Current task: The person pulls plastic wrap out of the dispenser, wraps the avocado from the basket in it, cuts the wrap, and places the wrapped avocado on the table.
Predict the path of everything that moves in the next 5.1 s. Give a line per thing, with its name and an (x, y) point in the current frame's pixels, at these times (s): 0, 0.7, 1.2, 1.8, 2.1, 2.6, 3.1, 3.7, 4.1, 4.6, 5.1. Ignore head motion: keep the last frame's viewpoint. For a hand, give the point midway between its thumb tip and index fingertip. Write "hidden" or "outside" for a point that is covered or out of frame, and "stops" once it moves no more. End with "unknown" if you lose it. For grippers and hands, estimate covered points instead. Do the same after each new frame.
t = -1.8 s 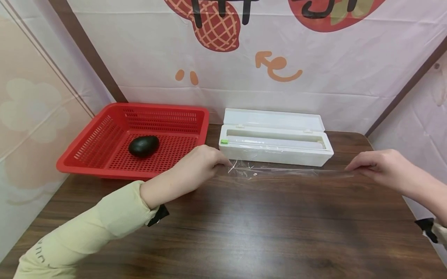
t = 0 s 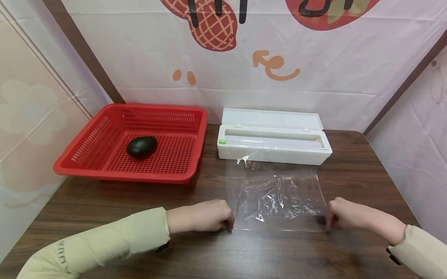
left hand: (219, 230) (215, 236) (216, 246) (214, 246) (213, 250) (218, 235) (220, 215) (219, 197) (217, 185) (212, 170) (204, 157)
right hand: (321, 228) (322, 238) (327, 239) (326, 247) (323, 252) (305, 221) (305, 206) stops

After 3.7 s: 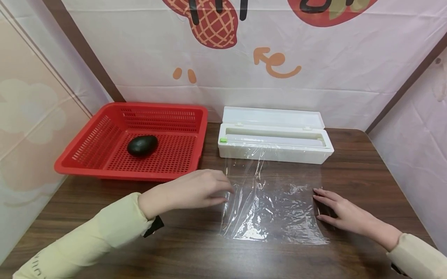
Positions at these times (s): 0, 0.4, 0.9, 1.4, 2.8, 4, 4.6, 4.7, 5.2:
left hand: (220, 196) (218, 184) (212, 169) (205, 156) (185, 126) (173, 114) (166, 110) (165, 110) (161, 113)

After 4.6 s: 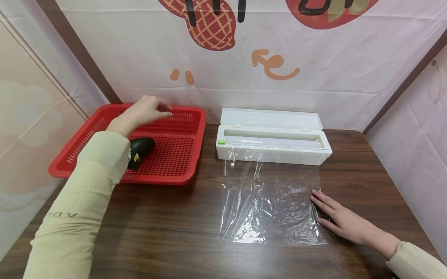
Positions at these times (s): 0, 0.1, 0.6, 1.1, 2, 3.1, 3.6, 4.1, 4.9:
left hand: (163, 112) (162, 112) (158, 115) (152, 116) (144, 122) (139, 134) (140, 138) (140, 145) (140, 146)

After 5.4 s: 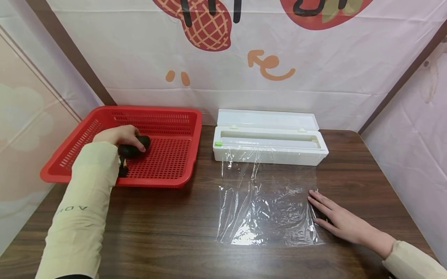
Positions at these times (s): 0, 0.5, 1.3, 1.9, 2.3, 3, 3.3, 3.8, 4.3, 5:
dark green avocado: (135, 146) (139, 140) (146, 132) (151, 127) (156, 123) (162, 121) (165, 119) (171, 118) (177, 117) (183, 117)
left hand: (135, 145) (138, 136) (145, 130) (149, 128) (151, 126) (157, 123) (159, 122) (165, 120) (171, 119) (177, 118)

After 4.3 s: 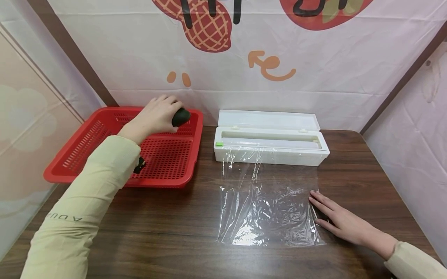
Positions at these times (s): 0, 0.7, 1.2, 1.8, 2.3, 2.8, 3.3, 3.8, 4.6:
dark green avocado: (177, 118) (184, 118) (190, 119) (198, 121) (205, 125) (214, 128) (222, 132) (230, 137) (240, 148)
left hand: (172, 119) (178, 119) (184, 120) (192, 123) (197, 127) (205, 129) (214, 133) (220, 137) (231, 151)

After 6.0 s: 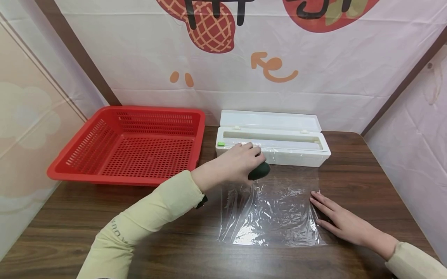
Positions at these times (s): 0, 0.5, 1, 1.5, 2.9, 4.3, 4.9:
dark green avocado: (256, 170) (262, 181) (267, 188) (272, 196) (277, 208) (272, 202) (272, 202)
left hand: (248, 173) (253, 183) (257, 191) (262, 199) (269, 211) (238, 210) (216, 236)

